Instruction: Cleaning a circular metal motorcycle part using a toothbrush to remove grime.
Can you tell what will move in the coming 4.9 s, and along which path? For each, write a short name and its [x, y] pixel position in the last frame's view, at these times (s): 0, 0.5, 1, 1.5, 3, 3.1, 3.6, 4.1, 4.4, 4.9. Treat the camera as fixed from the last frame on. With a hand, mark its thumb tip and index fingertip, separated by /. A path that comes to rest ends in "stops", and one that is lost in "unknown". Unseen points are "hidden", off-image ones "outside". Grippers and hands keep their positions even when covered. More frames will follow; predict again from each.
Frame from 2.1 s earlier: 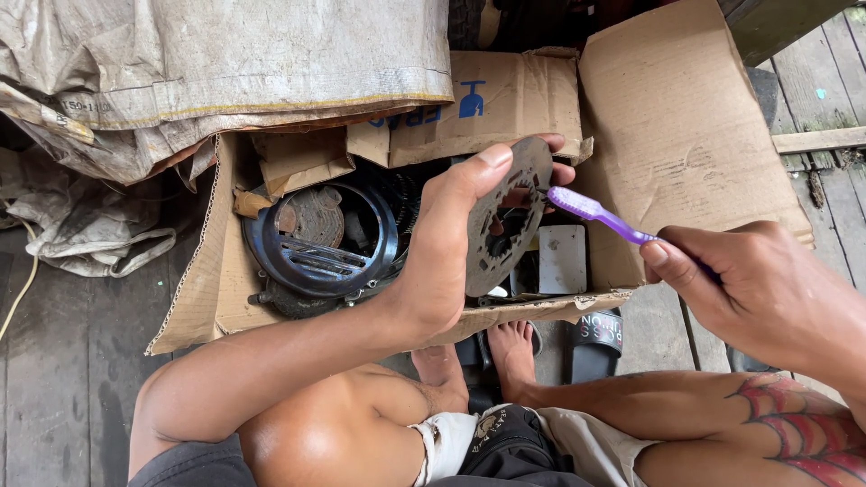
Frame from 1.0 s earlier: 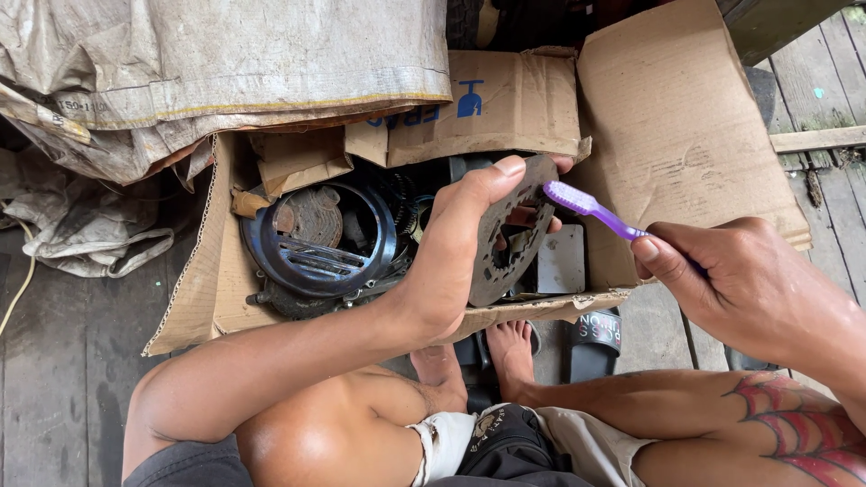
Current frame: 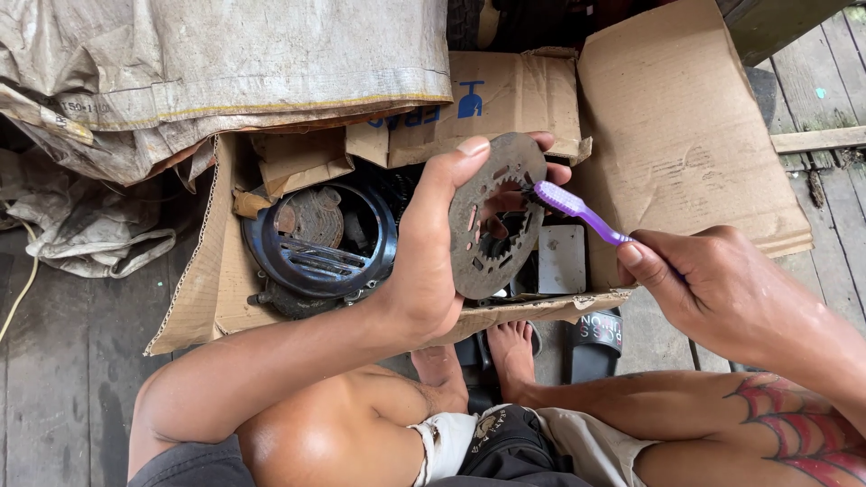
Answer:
round metal clutch plate: [497, 216] [471, 200] [471, 199] [465, 191] [450, 188] [449, 188] [491, 218] [483, 216] [510, 236] [478, 205]
purple toothbrush: [609, 233] [587, 250] [590, 251] [587, 268] [595, 253] [597, 254] [594, 239] [586, 236] [584, 226] [610, 245]
left hand: [471, 150]/[554, 141] [421, 138]/[514, 117] [415, 138]/[509, 114] [412, 147]/[492, 92] [378, 145]/[478, 80] [371, 149]/[469, 77] [450, 178]/[522, 120] [432, 180]/[504, 116] [465, 189]/[530, 146] [415, 176]/[498, 103]
right hand: [631, 249]/[643, 292] [606, 268]/[624, 309] [612, 270]/[623, 308] [611, 285]/[623, 345] [623, 272]/[622, 319] [625, 272]/[625, 322] [612, 257]/[611, 303] [602, 256]/[609, 299] [597, 246]/[606, 294] [631, 265]/[624, 312]

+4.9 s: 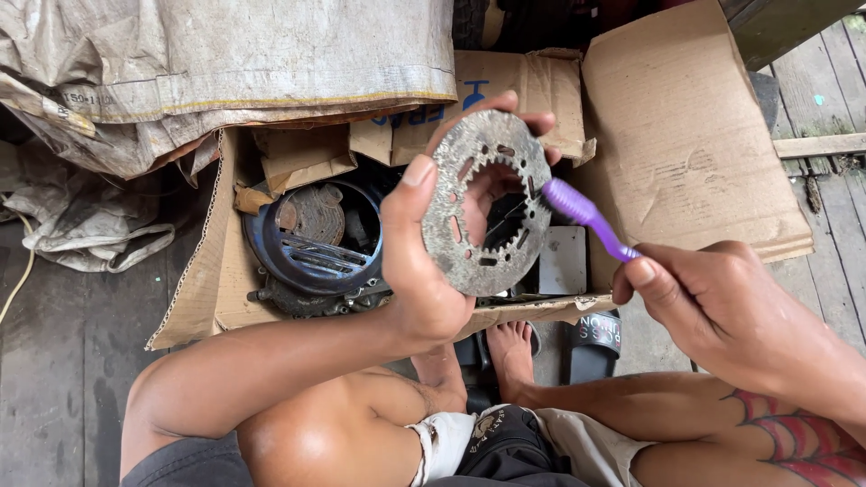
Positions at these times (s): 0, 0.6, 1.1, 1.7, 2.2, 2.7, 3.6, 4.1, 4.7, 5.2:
round metal clutch plate: [487, 203] [516, 221] [499, 209] [478, 200] [474, 199] [471, 84] [466, 139] [475, 198] [487, 219] [491, 218]
purple toothbrush: [616, 246] [583, 264] [600, 260] [607, 228] [581, 284] [708, 129] [613, 221] [596, 218] [597, 233] [611, 217]
left hand: [426, 173]/[510, 101] [477, 187]/[548, 127] [439, 163]/[530, 113] [403, 151]/[504, 106] [399, 144]/[502, 102] outside [357, 55]/outside [394, 118]/[510, 83] [416, 154]/[513, 119] [413, 151]/[517, 117]
right hand: [636, 267]/[628, 314] [606, 281]/[618, 321] [629, 277]/[648, 319] [625, 244]/[645, 285] [600, 298]/[621, 325] [714, 151]/[718, 194] [640, 249]/[676, 286] [626, 238]/[637, 277] [626, 254]/[654, 300] [649, 228]/[650, 276]

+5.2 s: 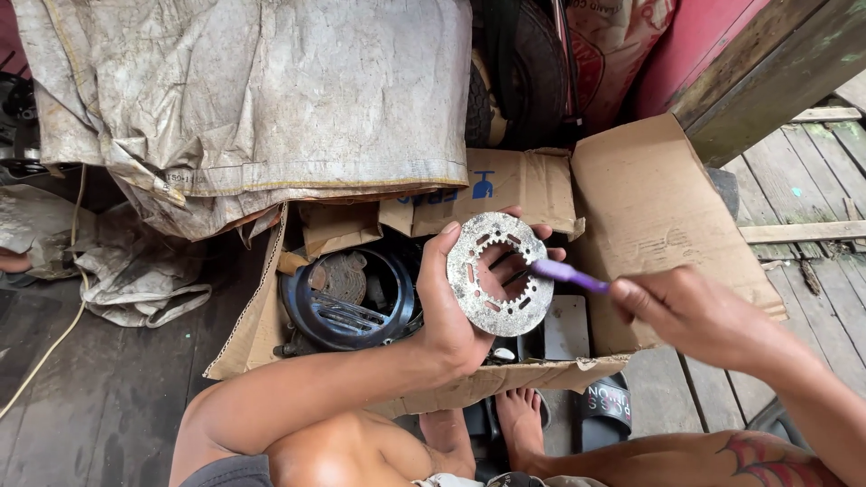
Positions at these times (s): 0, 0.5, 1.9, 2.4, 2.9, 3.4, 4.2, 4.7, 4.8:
round metal clutch plate: [501, 273] [501, 274] [491, 269] [487, 265] [524, 288] [527, 292] [530, 297] stops
purple toothbrush: [593, 283] [578, 326] [568, 328] [551, 330] [550, 321] [576, 291] [571, 308] [578, 299] [580, 300]
left hand: [451, 228]/[517, 210] [453, 230]/[517, 211] [439, 238]/[497, 200] [438, 230]/[492, 196] [491, 234]/[553, 234] [503, 237]/[559, 243] [510, 241]/[563, 249] stops
right hand: [620, 290]/[627, 329] [603, 333]/[630, 380] [587, 335]/[615, 382] [567, 339]/[603, 387] [568, 326]/[592, 369] [595, 298]/[615, 345] [596, 316]/[619, 355] [600, 304]/[622, 349] [599, 306]/[621, 351]

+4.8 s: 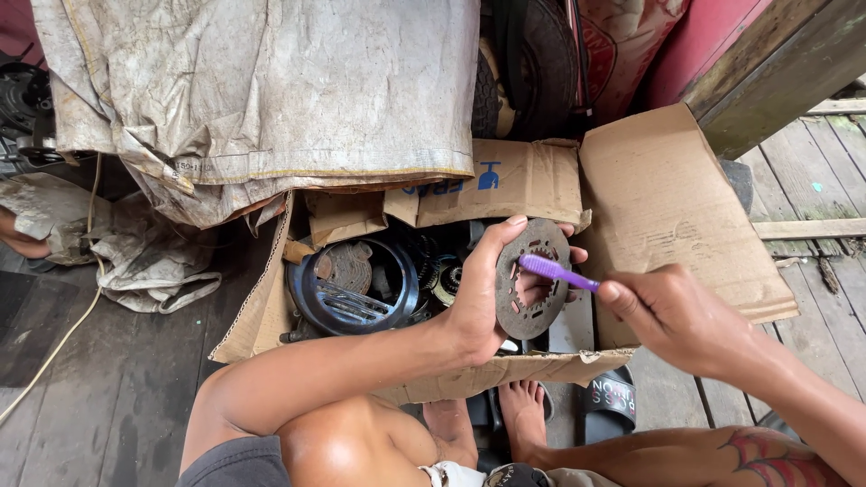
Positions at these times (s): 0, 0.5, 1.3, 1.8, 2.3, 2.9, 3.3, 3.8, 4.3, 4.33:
round metal clutch plate: [533, 279] [537, 282] [541, 286] [545, 291] [549, 303] [554, 313] [551, 310] [548, 298] [480, 231] [478, 231]
purple toothbrush: [582, 281] [573, 297] [582, 299] [589, 292] [586, 326] [587, 333] [587, 324] [593, 335] [590, 295] [591, 294]
left hand: [512, 222]/[568, 226] [518, 225]/[573, 234] [522, 229]/[578, 239] [536, 235]/[585, 249] [555, 252]/[595, 274] [574, 266]/[606, 302] [562, 257]/[601, 285] [551, 247]/[597, 267] [419, 199]/[491, 159] [417, 199]/[489, 159]
right hand: [601, 287]/[624, 332] [592, 302]/[612, 341] [602, 302]/[637, 346] [615, 295]/[634, 331] [614, 328]/[626, 339] [616, 337]/[618, 330] [617, 332]/[625, 332] [620, 341]/[626, 335] [610, 293]/[633, 334] [610, 292]/[634, 335]

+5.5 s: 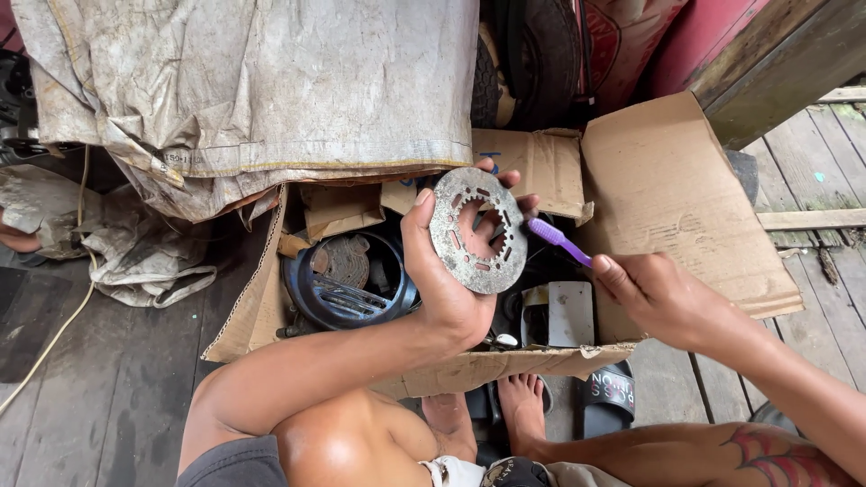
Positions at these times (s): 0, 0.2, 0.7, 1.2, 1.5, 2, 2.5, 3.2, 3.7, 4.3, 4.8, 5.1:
round metal clutch plate: [478, 230] [476, 228] [485, 233] [478, 230] [482, 236] [495, 244] [495, 238] [498, 244] [518, 243] [527, 257] stops
purple toothbrush: [580, 256] [556, 298] [581, 255] [565, 296] [577, 282] [585, 273] [574, 297] [600, 268] [595, 288] [633, 261] [621, 256] [624, 256]
left hand: [425, 200]/[485, 166] [422, 195]/[482, 163] [434, 202]/[493, 169] [423, 199]/[484, 164] [429, 203]/[486, 170] [444, 211]/[510, 176] [441, 202]/[503, 172] [447, 201]/[514, 181] [460, 190]/[551, 186] [494, 207]/[568, 203] [503, 213]/[575, 219] [498, 211]/[568, 212]
right hand: [598, 263]/[620, 313] [576, 309]/[611, 355] [598, 265]/[622, 315] [584, 307]/[607, 356] [597, 294]/[628, 348] [603, 278]/[632, 326] [595, 296]/[627, 349] [630, 275]/[645, 323] [622, 292]/[627, 319] [660, 268]/[655, 288] [652, 260]/[656, 297] [653, 261]/[659, 299]

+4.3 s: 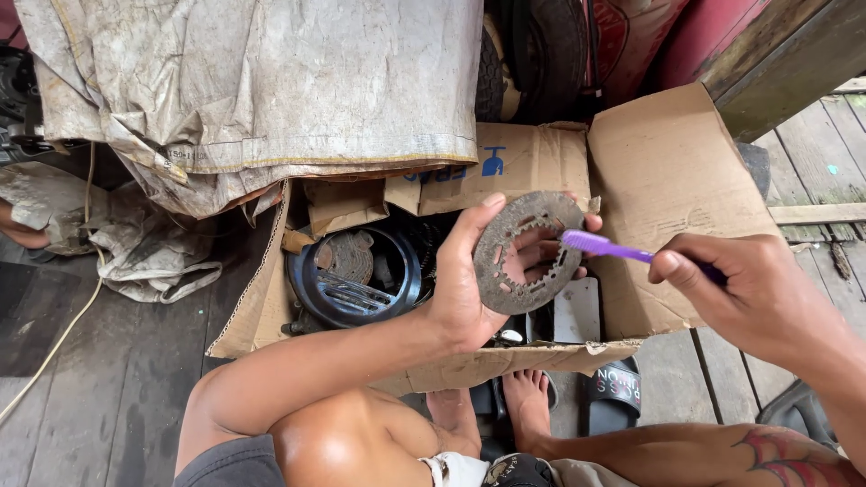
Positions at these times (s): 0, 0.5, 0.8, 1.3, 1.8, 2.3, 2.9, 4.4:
round metal clutch plate: [529, 253] [535, 261] [531, 257] [531, 260] [534, 263] [534, 264] [530, 266] [502, 234]
purple toothbrush: [639, 256] [627, 250] [630, 250] [620, 258] [618, 254] [625, 248] [617, 260] [606, 265]
left hand: [496, 201]/[572, 197] [505, 208]/[579, 213] [499, 206]/[572, 206] [504, 208]/[570, 210] [507, 211]/[575, 214] [509, 209]/[573, 222] [504, 214]/[563, 220] [457, 193]/[523, 168]
right hand: [667, 263]/[662, 283] [659, 254]/[662, 292] [660, 255]/[666, 295] [652, 261]/[657, 303] [650, 257]/[656, 296] [658, 255]/[661, 283] [647, 266]/[659, 303] [637, 273]/[666, 316]

